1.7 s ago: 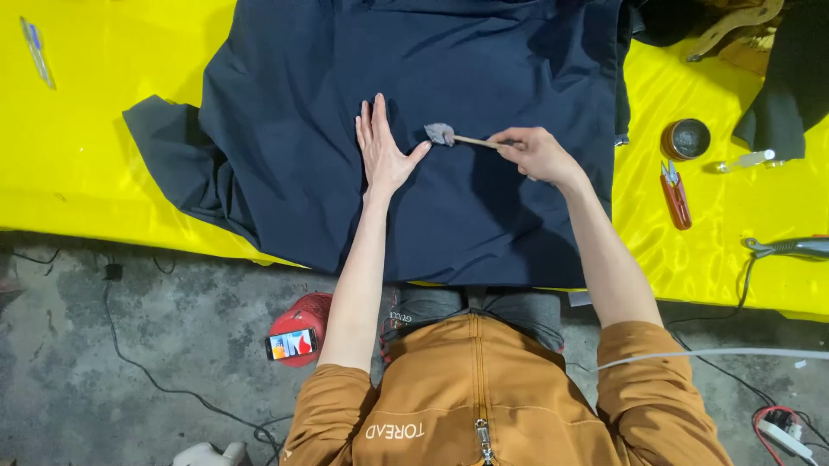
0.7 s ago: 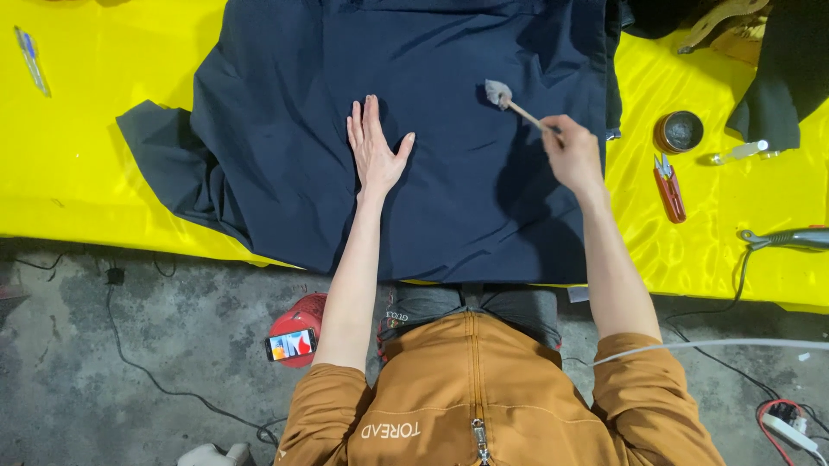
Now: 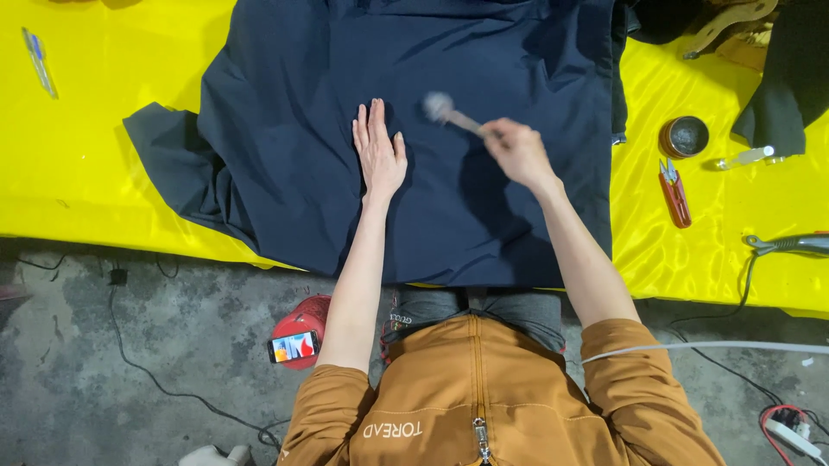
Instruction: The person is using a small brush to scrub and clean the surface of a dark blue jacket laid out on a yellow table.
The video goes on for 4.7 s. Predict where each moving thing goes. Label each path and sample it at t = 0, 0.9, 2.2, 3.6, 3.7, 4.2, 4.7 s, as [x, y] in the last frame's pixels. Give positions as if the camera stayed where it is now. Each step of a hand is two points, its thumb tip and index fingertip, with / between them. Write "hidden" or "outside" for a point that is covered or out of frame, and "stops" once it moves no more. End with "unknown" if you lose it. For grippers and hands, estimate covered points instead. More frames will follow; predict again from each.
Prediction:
wooden stick brush with gray cloth tip: [462, 120] [481, 136] [461, 101] [675, 112] [717, 139] [697, 167] [694, 163]
right hand: [487, 137]/[480, 129] [510, 152]/[502, 142] [484, 119]/[478, 111] [682, 143]/[682, 139] [725, 172]/[725, 164] [707, 185]/[704, 182] [708, 186]/[708, 183]

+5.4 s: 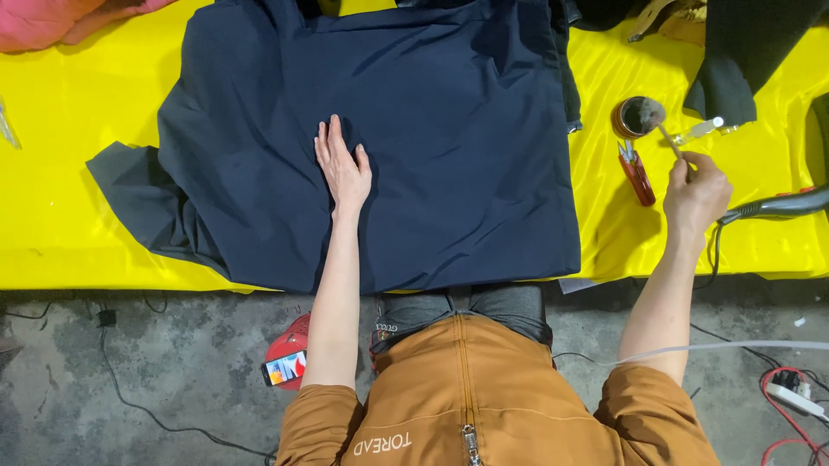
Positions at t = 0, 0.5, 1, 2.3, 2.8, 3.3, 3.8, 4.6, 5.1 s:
wooden stick brush with gray cloth tip: [667, 137] [676, 136] [535, 114] [450, 112] [397, 140] [434, 90] [432, 121] [468, 131] [469, 127]
left hand: [355, 145]/[335, 118] [354, 145]/[334, 117] [372, 142]/[333, 117] [406, 170]/[350, 115] stops
right hand: [683, 158]/[681, 154] [682, 158]/[686, 154] [564, 140]/[557, 128] [474, 123]/[470, 118] [421, 149]/[415, 143] [451, 110]/[451, 103] [454, 140]/[451, 132] [494, 143]/[493, 137] [492, 145]/[491, 135]

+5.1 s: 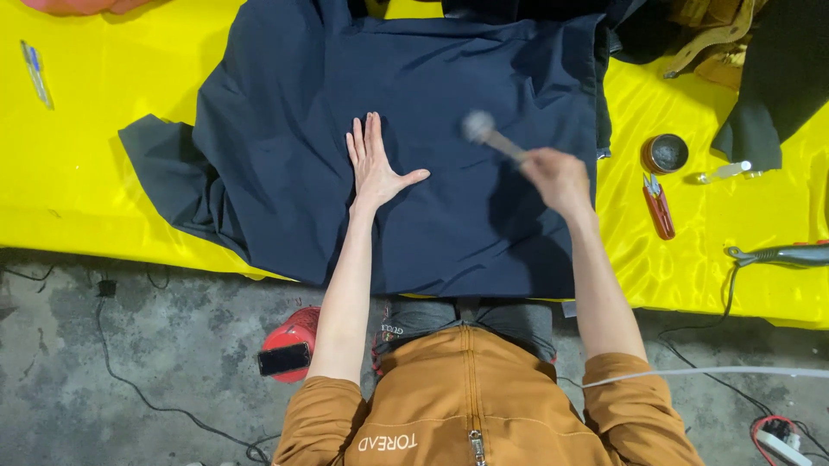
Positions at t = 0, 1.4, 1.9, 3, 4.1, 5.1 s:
wooden stick brush with gray cloth tip: [503, 142] [460, 114] [459, 146] [489, 157] [677, 176] [679, 164]
right hand: [523, 163]/[523, 154] [481, 131]/[480, 124] [486, 157]/[484, 151] [513, 175]/[512, 169] [682, 195]/[682, 189] [684, 186]/[688, 182]

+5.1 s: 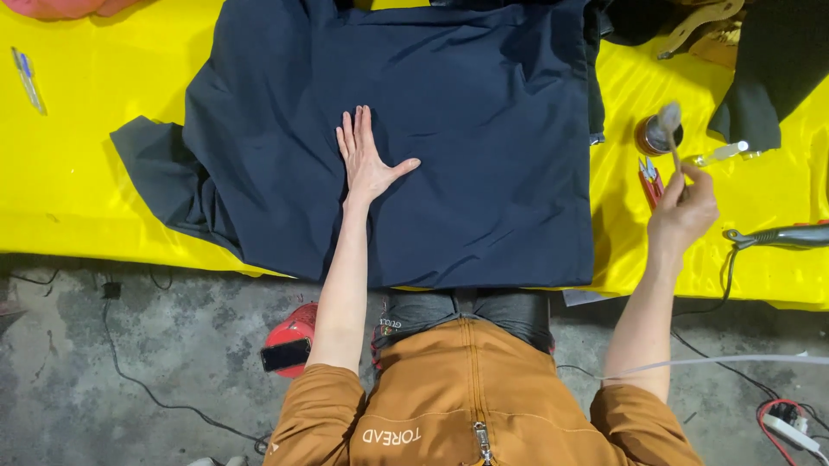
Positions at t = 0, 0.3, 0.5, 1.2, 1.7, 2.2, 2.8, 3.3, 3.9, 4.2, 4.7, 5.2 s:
wooden stick brush with gray cloth tip: [674, 146] [503, 129] [512, 108] [463, 110] [444, 100] [441, 127] [490, 116] [528, 111] [690, 149] [681, 155] [686, 149] [682, 142]
right hand: [679, 169]/[684, 164] [529, 144]/[525, 136] [531, 128]/[526, 115] [483, 132]/[479, 121] [466, 118]/[464, 109] [469, 127]/[464, 125] [518, 129]/[516, 121] [556, 132]/[549, 127] [707, 177]/[706, 168] [696, 177]/[696, 169] [698, 175]/[698, 167] [698, 168]/[695, 159]

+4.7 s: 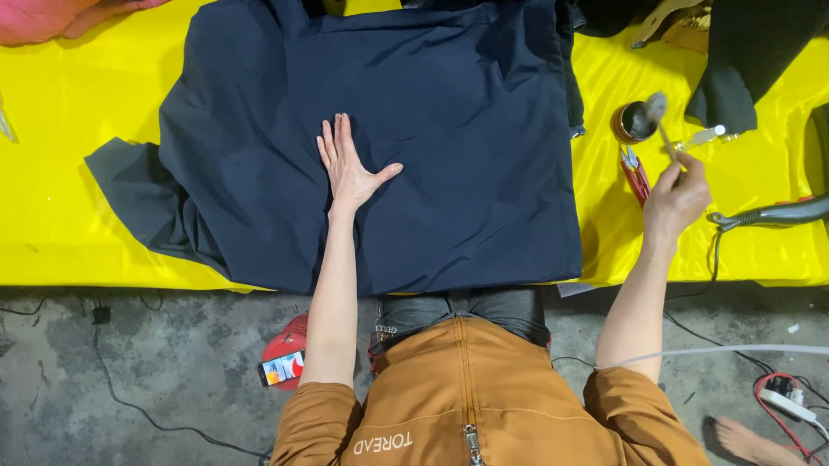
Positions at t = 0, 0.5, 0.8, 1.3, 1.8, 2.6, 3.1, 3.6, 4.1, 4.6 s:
wooden stick brush with gray cloth tip: [665, 135] [660, 128] [660, 117] [648, 145] [659, 126] [433, 114] [432, 119] [483, 100] [465, 150] [479, 146]
right hand: [679, 160]/[678, 151] [677, 153]/[674, 144] [676, 143]/[670, 137] [667, 164]/[661, 158] [676, 154]/[669, 147] [458, 130]/[453, 121] [455, 139]/[451, 129] [502, 122]/[495, 110] [497, 165]/[488, 154] [506, 156]/[499, 146]

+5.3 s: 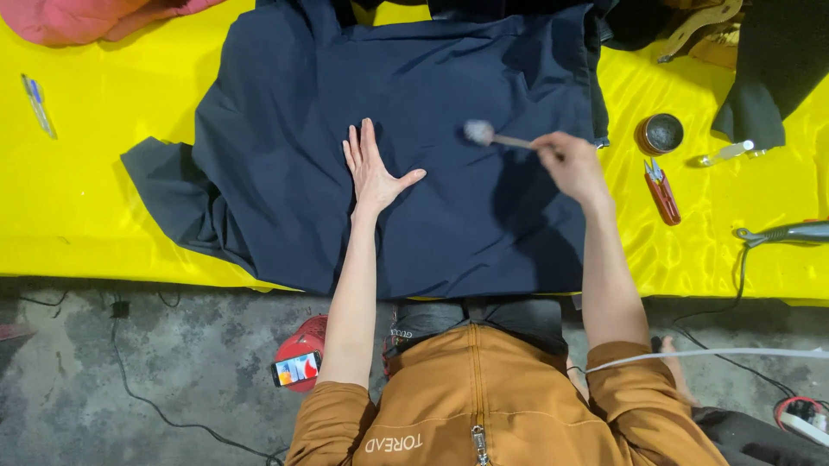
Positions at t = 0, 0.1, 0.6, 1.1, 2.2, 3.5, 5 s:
wooden stick brush with gray cloth tip: [508, 140] [525, 120] [519, 133] [487, 141] [440, 131] [419, 133] [533, 132]
right hand: [541, 151]/[531, 141] [553, 134]/[544, 125] [546, 144]/[538, 133] [518, 150]/[512, 140] [464, 144]/[459, 134] [444, 147]/[438, 136] [554, 152]/[552, 141]

